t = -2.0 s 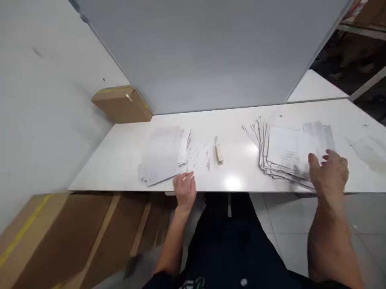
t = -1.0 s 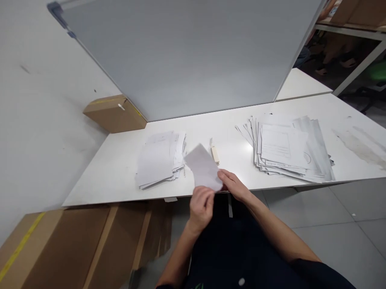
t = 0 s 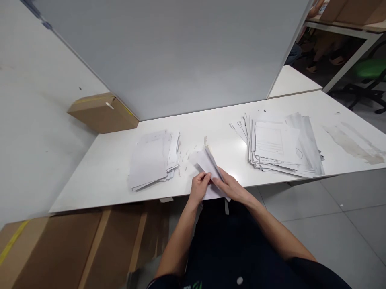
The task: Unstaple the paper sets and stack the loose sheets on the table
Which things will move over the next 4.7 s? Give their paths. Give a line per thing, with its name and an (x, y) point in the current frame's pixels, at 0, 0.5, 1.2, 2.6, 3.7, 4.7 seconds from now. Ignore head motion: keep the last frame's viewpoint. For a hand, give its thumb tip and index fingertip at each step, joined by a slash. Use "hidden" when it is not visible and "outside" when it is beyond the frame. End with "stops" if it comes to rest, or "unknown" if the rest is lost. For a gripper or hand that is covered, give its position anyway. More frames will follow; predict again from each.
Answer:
blank-faced white paper set: (207, 169) (198, 174) (218, 176) (210, 166) (213, 180) (238, 185)
left hand: (211, 174)/(212, 177) (165, 182)/(170, 180) (203, 175)/(199, 177) (191, 169)/(194, 167) (203, 180)/(208, 176) (203, 166)/(204, 159)
right hand: (216, 178)/(213, 172) (231, 169)/(226, 170) (231, 171)/(223, 170) (223, 169)/(217, 163) (241, 174)/(235, 177) (245, 182)/(242, 185)

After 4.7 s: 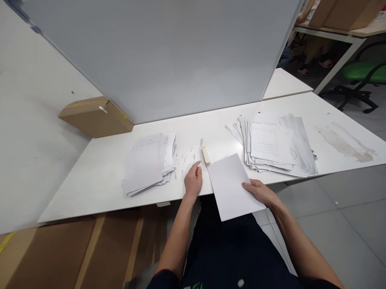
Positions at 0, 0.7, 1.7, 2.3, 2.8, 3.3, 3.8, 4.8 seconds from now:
blank-faced white paper set: (234, 187) (233, 182) (268, 144) stops
white paper set with QR code: (143, 166) (143, 166) (143, 166) (143, 167) (142, 166) (181, 166) stops
left hand: (200, 169)/(200, 162) (200, 171)/(206, 159) (169, 183)/(162, 178) (162, 181)/(154, 173) (157, 179)/(159, 179) (193, 182)/(195, 184) (191, 183)/(194, 185) (192, 189)/(189, 191)
right hand: (242, 183)/(239, 187) (242, 180)/(239, 183) (235, 172)/(234, 172) (220, 180)/(220, 184) (219, 180)/(219, 185) (196, 172)/(199, 179) (195, 171)/(198, 178) (193, 173)/(190, 176)

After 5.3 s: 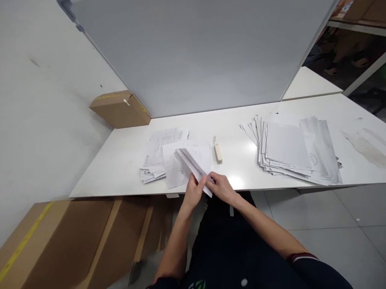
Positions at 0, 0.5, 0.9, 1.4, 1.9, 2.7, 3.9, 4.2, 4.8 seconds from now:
white paper set with QR code: (193, 168) (215, 164) (205, 183) (207, 173) (222, 176) (226, 173) (248, 189) (248, 185) (246, 180)
left hand: (204, 176)/(203, 173) (182, 182)/(176, 173) (189, 182)/(193, 177) (197, 182)/(194, 171) (208, 172)/(209, 168) (214, 179)/(205, 163) (212, 171)/(213, 175) (213, 167)/(214, 168) (213, 167)/(219, 157)
right hand: (207, 180)/(209, 183) (248, 161)/(244, 155) (220, 181)/(219, 180) (227, 174)/(222, 168) (233, 170)/(229, 166) (258, 169)/(247, 170) (261, 179)/(258, 184) (258, 180)/(254, 182) (254, 176)/(252, 179)

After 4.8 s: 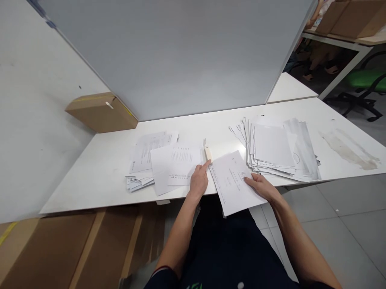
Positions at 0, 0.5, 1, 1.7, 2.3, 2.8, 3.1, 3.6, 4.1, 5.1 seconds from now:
white paper set with QR code: (236, 182) (250, 172) (278, 145) stops
white paper set with letterhead: (176, 165) (176, 165) (177, 166) (179, 166) (181, 174) (188, 182) (193, 165) (207, 162) (205, 171) (212, 176)
left hand: (204, 171)/(209, 161) (203, 173)/(206, 162) (179, 183)/(174, 177) (174, 182)/(171, 175) (168, 188)/(166, 185) (171, 190)/(168, 180) (179, 177)/(170, 164) (193, 171)/(195, 166) (190, 177)/(181, 162) (202, 177)/(205, 175)
right hand: (244, 178)/(242, 181) (260, 170)/(257, 171) (291, 141)/(299, 143) (206, 180)/(204, 176) (205, 177)/(204, 172) (201, 187)/(195, 186) (214, 171)/(210, 164) (219, 167)/(216, 159) (235, 165)/(224, 165) (238, 171)/(229, 174)

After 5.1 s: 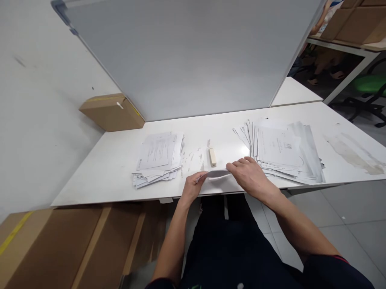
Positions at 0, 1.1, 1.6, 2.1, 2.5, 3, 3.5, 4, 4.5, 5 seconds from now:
white paper set with letterhead: (216, 175) (237, 185) (237, 184) (287, 145) (281, 147) stops
white paper set with dense printed text: (156, 151) (156, 151) (156, 151) (156, 151) (156, 151) (157, 150) (160, 148) (191, 156) (217, 176) (212, 173)
left hand: (206, 176)/(209, 174) (208, 167)/(213, 159) (207, 169)/(213, 159) (208, 168)/(211, 158) (206, 167)/(207, 158) (165, 166)/(161, 158) (152, 161)/(154, 165) (192, 183)/(194, 182) (206, 183)/(203, 174) (216, 176)/(213, 172)
right hand: (242, 171)/(233, 173) (245, 183)/(241, 185) (245, 182)/(241, 183) (294, 149)/(294, 154) (277, 153)/(279, 152) (231, 176)/(229, 178) (231, 177)/(228, 179) (221, 172)/(214, 175) (227, 177)/(227, 183) (219, 183)/(215, 172)

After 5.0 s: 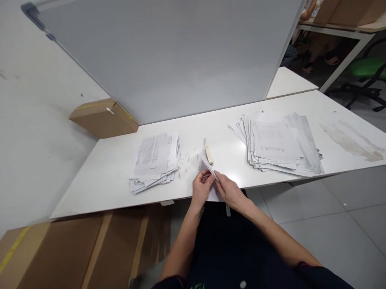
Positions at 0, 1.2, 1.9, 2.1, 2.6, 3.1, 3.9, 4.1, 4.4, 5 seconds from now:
white paper set with dense printed text: (209, 173) (212, 182) (208, 172) (209, 174) (208, 170) (212, 172) (219, 178) (236, 183) (241, 186) (239, 180)
left hand: (214, 176)/(211, 172) (189, 178)/(193, 182) (194, 178)/(194, 173) (196, 178)/(197, 172) (195, 176)/(195, 169) (200, 177)/(185, 164) (204, 180)/(205, 177) (200, 174)/(201, 168) (205, 168)/(209, 157) (205, 169)/(213, 158)
right hand: (216, 182)/(212, 171) (227, 175)/(227, 180) (226, 174)/(222, 169) (225, 174)/(220, 168) (225, 172)/(221, 166) (247, 166)/(234, 169) (243, 172)/(238, 176) (247, 171)/(250, 177) (248, 175)/(252, 181) (246, 169)/(248, 176)

